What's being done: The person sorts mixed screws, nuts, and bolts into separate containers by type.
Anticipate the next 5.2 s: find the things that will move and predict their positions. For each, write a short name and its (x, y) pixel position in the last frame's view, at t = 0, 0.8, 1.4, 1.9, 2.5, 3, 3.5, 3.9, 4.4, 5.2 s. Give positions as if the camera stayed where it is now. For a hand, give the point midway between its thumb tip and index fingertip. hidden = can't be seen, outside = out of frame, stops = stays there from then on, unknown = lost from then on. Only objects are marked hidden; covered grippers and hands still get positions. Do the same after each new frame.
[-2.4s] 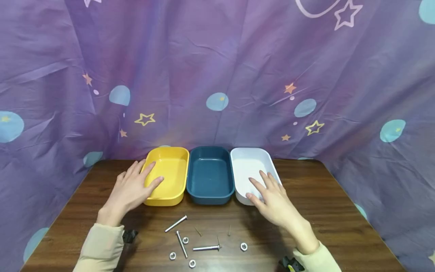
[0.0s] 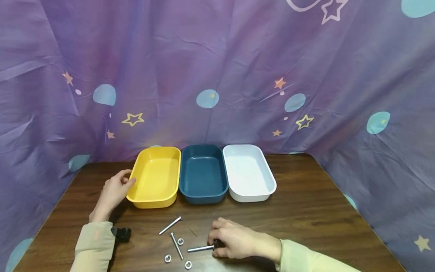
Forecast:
long silver bolt: (200, 249) (200, 247) (189, 227) (172, 207) (152, 186) (151, 174) (154, 168) (157, 170) (159, 176) (159, 176)
right hand: (219, 247) (216, 241) (205, 221) (188, 203) (169, 184) (166, 173) (169, 167) (169, 169) (165, 167) (164, 181)

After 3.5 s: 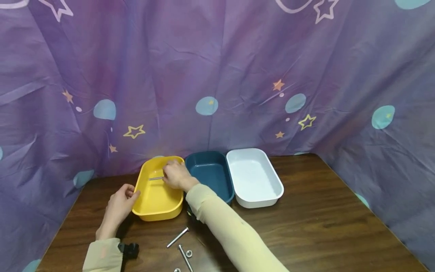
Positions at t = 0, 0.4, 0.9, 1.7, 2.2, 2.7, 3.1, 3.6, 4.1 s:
long silver bolt: (157, 178) (160, 179) (162, 186) stops
right hand: (173, 176) (173, 178) (169, 177) (168, 191) (173, 207) (183, 221) (189, 228) stops

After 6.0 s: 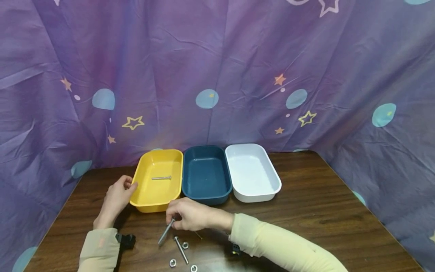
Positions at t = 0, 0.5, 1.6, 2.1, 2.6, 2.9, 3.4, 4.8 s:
long silver bolt: (167, 231) (162, 218) (157, 179) (154, 166) (153, 165) (158, 175) stops
right hand: (179, 222) (175, 210) (170, 177) (166, 167) (164, 166) (164, 168) (162, 169) (170, 211)

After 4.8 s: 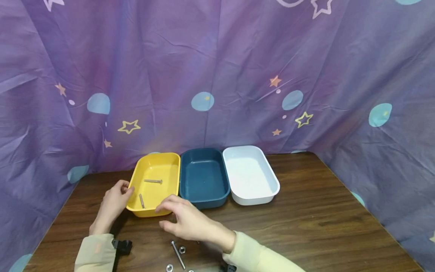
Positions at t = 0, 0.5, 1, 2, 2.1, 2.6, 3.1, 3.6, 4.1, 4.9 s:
long silver bolt: (178, 255) (178, 255) (177, 254) (173, 255) (169, 253) (157, 229) (148, 201) (138, 181) (142, 173) (145, 185)
right hand: (166, 215) (178, 243) (183, 252) (182, 255) (179, 254) (166, 227) (156, 199) (148, 182) (152, 172) (151, 172)

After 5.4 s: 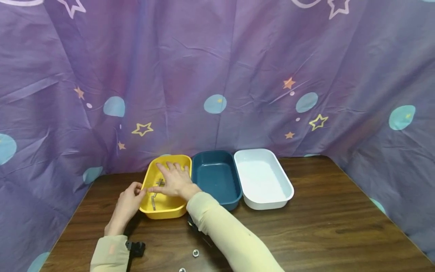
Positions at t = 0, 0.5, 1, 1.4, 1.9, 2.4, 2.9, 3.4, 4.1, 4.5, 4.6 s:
right hand: (160, 174) (157, 177) (167, 182) (180, 193) (196, 213) (218, 228) (242, 240) (254, 249) (261, 256) (260, 252) (258, 249)

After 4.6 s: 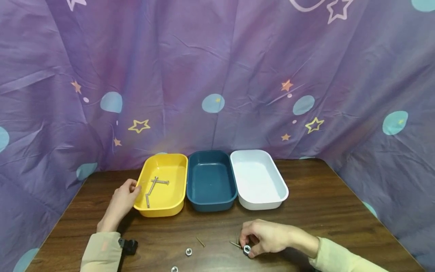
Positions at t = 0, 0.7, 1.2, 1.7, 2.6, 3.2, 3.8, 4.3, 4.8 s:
silver hex nut: (247, 249) (228, 216) (217, 199) (207, 185) (206, 172) (208, 180) stops
right hand: (253, 249) (233, 217) (222, 200) (212, 185) (212, 173) (210, 169) (208, 170) (201, 176) (195, 196)

